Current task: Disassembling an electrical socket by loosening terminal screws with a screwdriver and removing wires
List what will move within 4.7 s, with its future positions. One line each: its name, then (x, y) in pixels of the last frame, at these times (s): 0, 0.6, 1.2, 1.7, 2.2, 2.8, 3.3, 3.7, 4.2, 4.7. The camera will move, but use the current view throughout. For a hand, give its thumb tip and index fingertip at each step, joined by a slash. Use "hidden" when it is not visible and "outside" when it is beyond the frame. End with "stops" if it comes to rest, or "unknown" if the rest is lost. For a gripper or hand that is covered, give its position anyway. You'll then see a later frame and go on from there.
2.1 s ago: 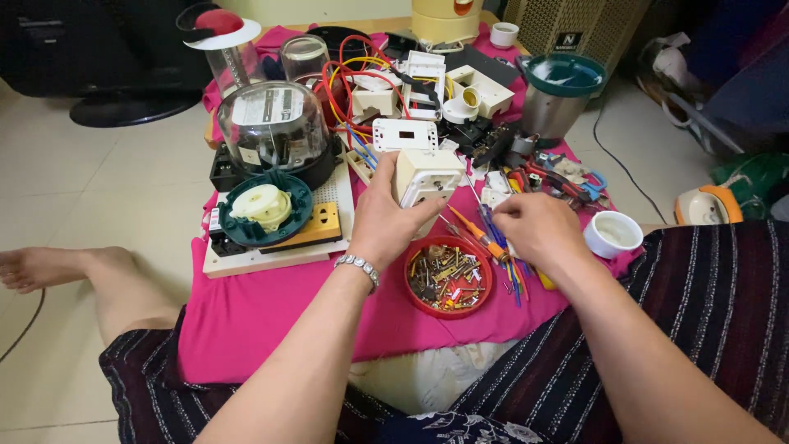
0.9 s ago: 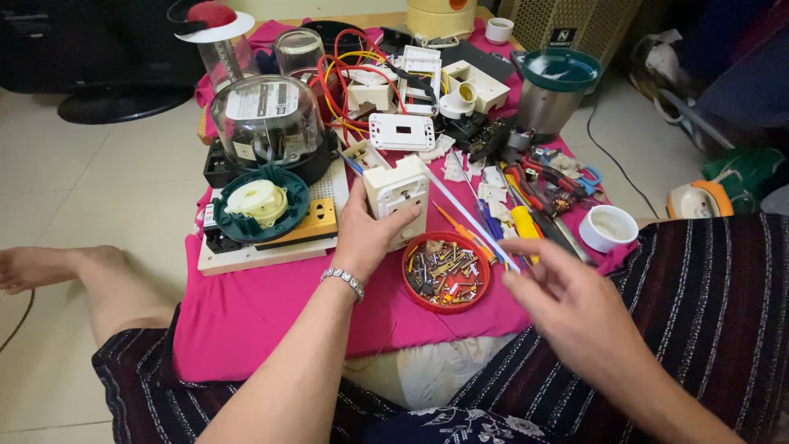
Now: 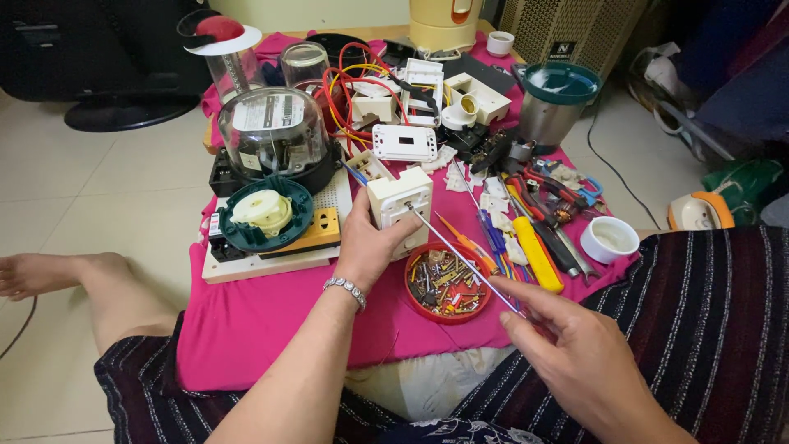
long red-handled screwdriver: (496, 290) (490, 296) (492, 316) (502, 286) (501, 308) (502, 312) (498, 302) (499, 315) stops
right hand: (512, 325)/(495, 290) (496, 322)/(501, 313) (501, 314)/(491, 331) (528, 307)/(515, 308) (518, 301)/(492, 320) (510, 301)/(489, 314) (511, 305)/(500, 309) (520, 307)/(493, 328) (515, 310)/(487, 345) (518, 303)/(493, 318)

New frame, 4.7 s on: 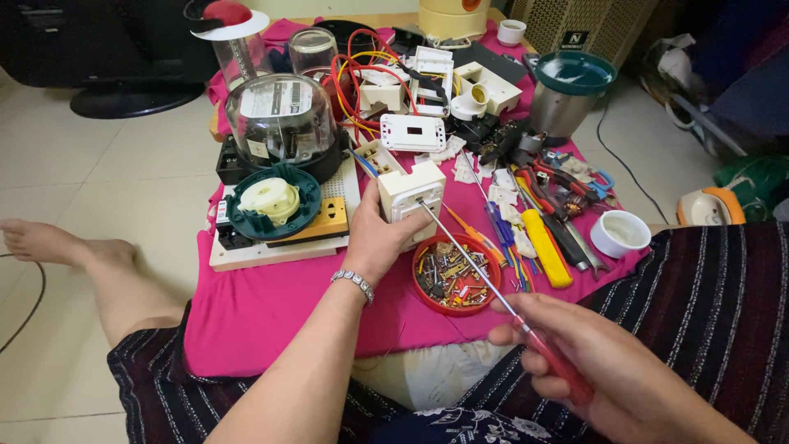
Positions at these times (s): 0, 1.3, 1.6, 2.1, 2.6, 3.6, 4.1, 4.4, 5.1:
right hand: (527, 297)/(501, 311) (529, 289)/(507, 336) (517, 319)/(515, 311) (523, 315)/(514, 315) (527, 306)/(509, 315) (537, 303)/(513, 339) (534, 300)/(490, 320) (522, 312)/(513, 320) (530, 285)/(512, 333)

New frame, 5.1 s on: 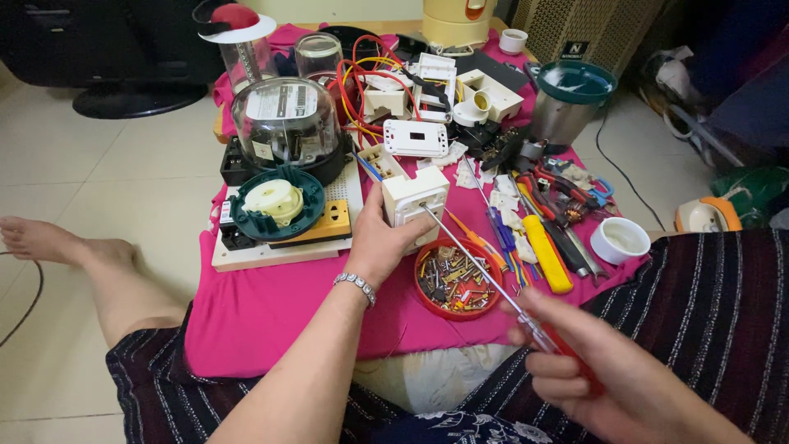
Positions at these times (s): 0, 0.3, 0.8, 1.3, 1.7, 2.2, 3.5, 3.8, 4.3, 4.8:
right hand: (531, 290)/(512, 338) (542, 295)/(508, 309) (540, 291)/(522, 332) (532, 302)/(521, 330) (534, 292)/(508, 337) (523, 309)/(510, 304) (509, 316)/(495, 294) (532, 294)/(498, 294) (535, 298)/(511, 312) (520, 304)/(491, 282)

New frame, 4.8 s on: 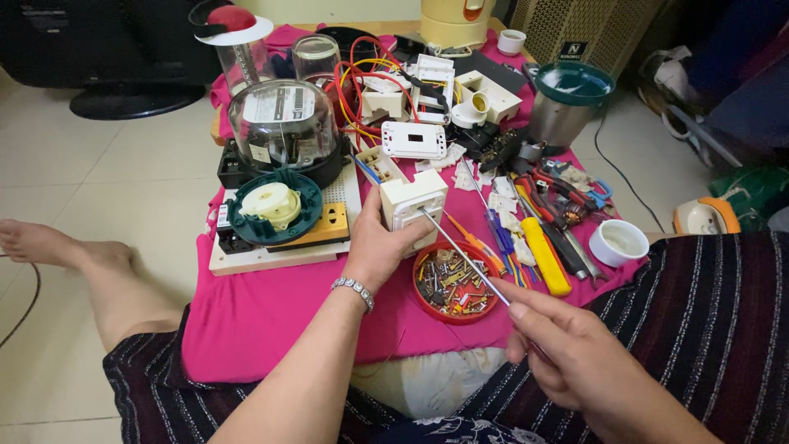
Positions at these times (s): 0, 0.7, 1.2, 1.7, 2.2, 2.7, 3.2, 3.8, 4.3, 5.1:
white socket box with blue wires: (414, 206) (415, 209) (414, 206) (415, 206) (413, 206) (417, 203) (429, 189) (492, 142) (488, 187) (491, 206)
long red-handled screwdriver: (503, 298) (503, 300) (493, 295) (499, 301) (504, 301) (504, 303) (522, 307) (516, 257) (520, 231) (513, 203)
left hand: (425, 229)/(403, 193) (423, 229)/(406, 184) (423, 226)/(403, 185) (423, 226)/(408, 190) (422, 225)/(407, 191) (425, 224)/(410, 190) (442, 216)/(419, 158) (515, 184)/(476, 117) (464, 227)/(454, 161) (470, 249)/(496, 181)
right hand: (518, 307)/(490, 285) (521, 312)/(492, 283) (510, 308)/(482, 285) (520, 301)/(474, 280) (526, 296)/(484, 285) (530, 298)/(471, 292) (533, 333)/(537, 339) (531, 178)/(472, 207) (535, 183)/(495, 188) (462, 220)/(508, 185)

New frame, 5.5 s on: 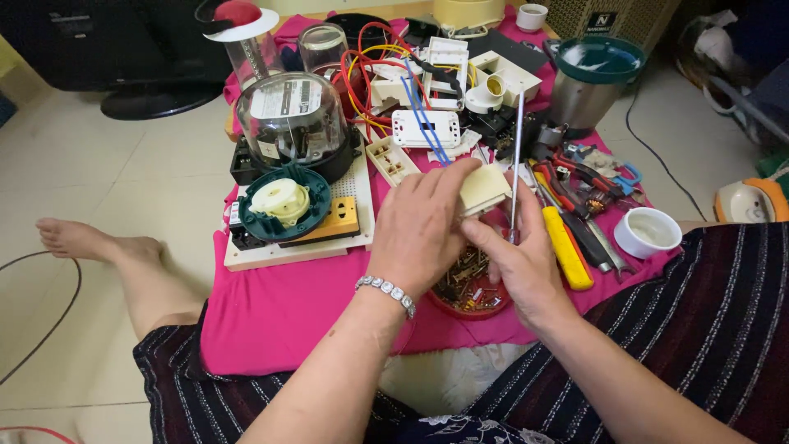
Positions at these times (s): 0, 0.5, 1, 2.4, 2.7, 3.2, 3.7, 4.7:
white socket box with blue wires: (481, 191) (427, 185) (427, 181) stops
long red-handled screwdriver: (514, 203) (495, 211) (485, 213) (479, 219) (470, 228) (473, 232) (473, 233) (493, 218)
left hand: (455, 226)/(474, 156) (429, 213)/(414, 157) (438, 210)/(418, 149) (428, 205)/(425, 146) stops
right hand: (464, 222)/(509, 174) (464, 238)/(486, 185) (464, 239)/(473, 197) (467, 241)/(466, 207) (462, 250)/(461, 217) (456, 251)/(467, 211) (453, 258)/(468, 207) (468, 240)/(500, 191)

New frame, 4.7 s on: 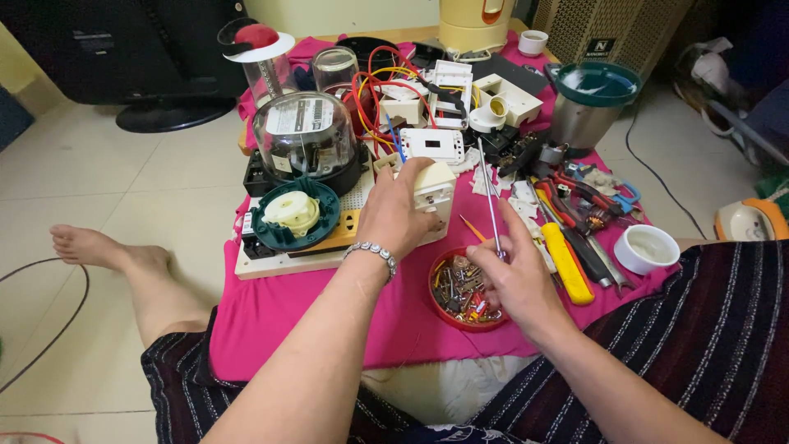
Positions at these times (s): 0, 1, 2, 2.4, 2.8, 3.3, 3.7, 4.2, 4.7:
long red-handled screwdriver: (496, 232) (476, 245) (480, 238) (485, 233) (475, 241) (498, 239) (511, 275) (508, 285) (507, 286)
right hand: (471, 253)/(503, 206) (456, 268)/(469, 222) (469, 255)/(469, 222) (476, 248)/(472, 220) (469, 253)/(466, 226) (484, 260)/(488, 227) (514, 307)/(510, 275) (509, 309)/(501, 278) (508, 308)/(501, 280)

